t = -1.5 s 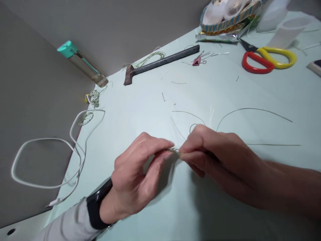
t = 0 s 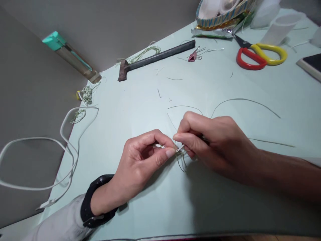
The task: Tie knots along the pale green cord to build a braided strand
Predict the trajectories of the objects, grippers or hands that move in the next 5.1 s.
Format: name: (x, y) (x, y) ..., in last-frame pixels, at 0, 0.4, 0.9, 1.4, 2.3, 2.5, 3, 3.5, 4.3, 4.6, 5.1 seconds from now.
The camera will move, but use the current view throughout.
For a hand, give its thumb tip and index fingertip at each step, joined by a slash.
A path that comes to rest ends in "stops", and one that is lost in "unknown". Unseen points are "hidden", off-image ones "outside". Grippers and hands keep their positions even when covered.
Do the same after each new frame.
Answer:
pale green braided cord: (177, 150) (172, 146) (170, 142) (174, 149) (166, 143) (166, 145) (168, 145) (174, 148) (168, 141) (171, 142) (172, 148)
left hand: (179, 147)/(174, 155) (175, 142)/(170, 150) (171, 136)/(166, 145) (176, 143)/(172, 153) (165, 136)/(165, 134) (166, 138)/(165, 135) (166, 137)/(169, 143) (174, 144)/(173, 152) (170, 137)/(164, 149) (172, 137)/(167, 150) (173, 144)/(170, 154)
right hand: (178, 135)/(188, 146) (181, 120)/(180, 120) (179, 152)/(191, 165) (187, 173)/(201, 180) (177, 162)/(189, 177) (182, 146)/(180, 155) (178, 137)/(179, 146) (181, 140)/(187, 153) (181, 128)/(184, 129) (173, 151)/(187, 162) (184, 163)/(191, 174)

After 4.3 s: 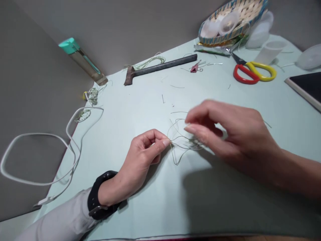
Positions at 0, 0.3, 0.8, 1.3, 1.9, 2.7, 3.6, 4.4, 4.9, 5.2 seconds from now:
pale green braided cord: (171, 143) (173, 144) (174, 149) (175, 145) (170, 140) (169, 142) (170, 136) (168, 139) (166, 139) (165, 138)
left hand: (172, 139)/(167, 150) (175, 139)/(169, 150) (176, 145)/(173, 154) (176, 141)/(172, 149) (168, 136)/(169, 134) (167, 136)/(169, 136) (155, 137)/(162, 138) (156, 144)/(162, 133) (156, 135)/(161, 128) (157, 130)/(160, 125)
right hand: (184, 130)/(186, 132) (175, 152)/(188, 163) (184, 164)/(191, 173) (181, 139)/(176, 140) (174, 139)/(176, 152) (173, 146)/(177, 155) (188, 134)/(184, 143) (186, 137)/(182, 146) (170, 149)/(179, 157) (170, 156)/(180, 159)

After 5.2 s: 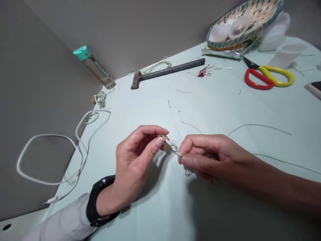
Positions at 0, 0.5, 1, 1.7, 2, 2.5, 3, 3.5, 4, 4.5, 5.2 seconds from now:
pale green braided cord: (172, 146) (173, 145) (174, 148) (178, 133) (178, 132) (173, 135) (173, 134) (174, 136) (178, 137) (187, 137) hidden
left hand: (163, 138)/(167, 133) (167, 136)/(167, 132) (170, 137)/(168, 137) (172, 138)/(178, 139) (175, 142)/(180, 142) (178, 145)/(181, 147) (175, 144)/(176, 146) (176, 143)/(177, 145) (180, 147)/(182, 153) (183, 149)/(184, 154) unknown
right hand: (176, 166)/(187, 170) (178, 160)/(184, 172) (178, 162)/(185, 175) (182, 143)/(175, 145) (181, 144)/(170, 137) (180, 144)/(171, 133) (184, 139)/(175, 132) (186, 139)/(177, 133) (180, 139)/(178, 134) (182, 142)/(180, 123) unknown

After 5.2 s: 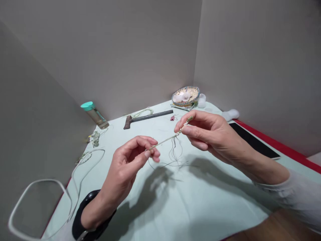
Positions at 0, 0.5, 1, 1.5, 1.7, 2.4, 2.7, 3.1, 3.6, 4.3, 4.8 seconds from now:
pale green braided cord: (182, 129) (171, 121) (154, 122) (152, 121) (154, 120) (153, 119) (157, 119) (154, 120) (154, 120) (151, 120) (150, 118)
left hand: (154, 150)/(152, 156) (159, 140)/(164, 140) (152, 130)/(153, 136) (155, 129)/(156, 137) (157, 129)/(159, 136) (155, 125)/(156, 131) (155, 126)/(156, 133) (156, 126)/(155, 130) (157, 127)/(155, 131) (157, 125)/(155, 129) (155, 124)/(153, 127)
right hand: (179, 127)/(181, 130) (165, 117)/(169, 123) (147, 115)/(158, 123) (145, 114)/(153, 120) (148, 115)/(156, 120) (157, 132)/(162, 135) (159, 127)/(162, 137) (158, 131)/(161, 136) (160, 125)/(163, 127) (164, 132)/(161, 136) (160, 136)/(157, 138)

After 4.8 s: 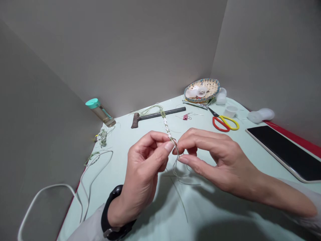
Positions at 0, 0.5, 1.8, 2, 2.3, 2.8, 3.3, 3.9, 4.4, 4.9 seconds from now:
pale green braided cord: (168, 130) (168, 131) (170, 134) (172, 133) (174, 133) (183, 140) (185, 140) (202, 169) (203, 181) (204, 170)
left hand: (175, 139)/(172, 143) (174, 140)/(171, 146) (173, 143)/(171, 150) (173, 142)/(170, 148) (174, 140)/(171, 146) (176, 144)/(175, 152) (176, 146)/(176, 152) (167, 158)/(183, 157) (167, 169)/(180, 161) (172, 162)/(188, 156)
right hand: (182, 155)/(178, 159) (185, 147)/(179, 154) (193, 147)/(189, 156) (193, 149)/(193, 160) (194, 145)/(195, 154) (174, 160)/(174, 148) (183, 150)/(184, 153) (197, 162)/(188, 170) (192, 166)/(183, 173) (196, 164)/(186, 169)

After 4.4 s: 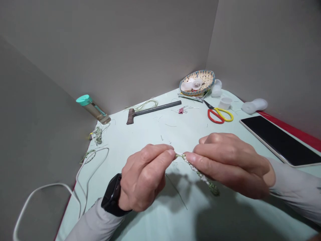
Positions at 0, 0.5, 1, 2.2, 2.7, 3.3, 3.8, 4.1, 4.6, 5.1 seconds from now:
pale green braided cord: (198, 171) (199, 160) (185, 137) (181, 133) (236, 209) (177, 172) (166, 145) stops
left hand: (162, 162)/(175, 153) (167, 154)/(182, 148) (173, 147)/(179, 147) (178, 142)/(179, 152) (252, 234)/(236, 239) (183, 183)/(184, 190) (169, 143)/(169, 151) (167, 147)/(168, 150) stops
right hand: (187, 157)/(178, 164) (190, 155)/(180, 161) (177, 143)/(183, 152) (175, 133)/(184, 141) (238, 224)/(237, 228) (168, 158)/(174, 165) unknown

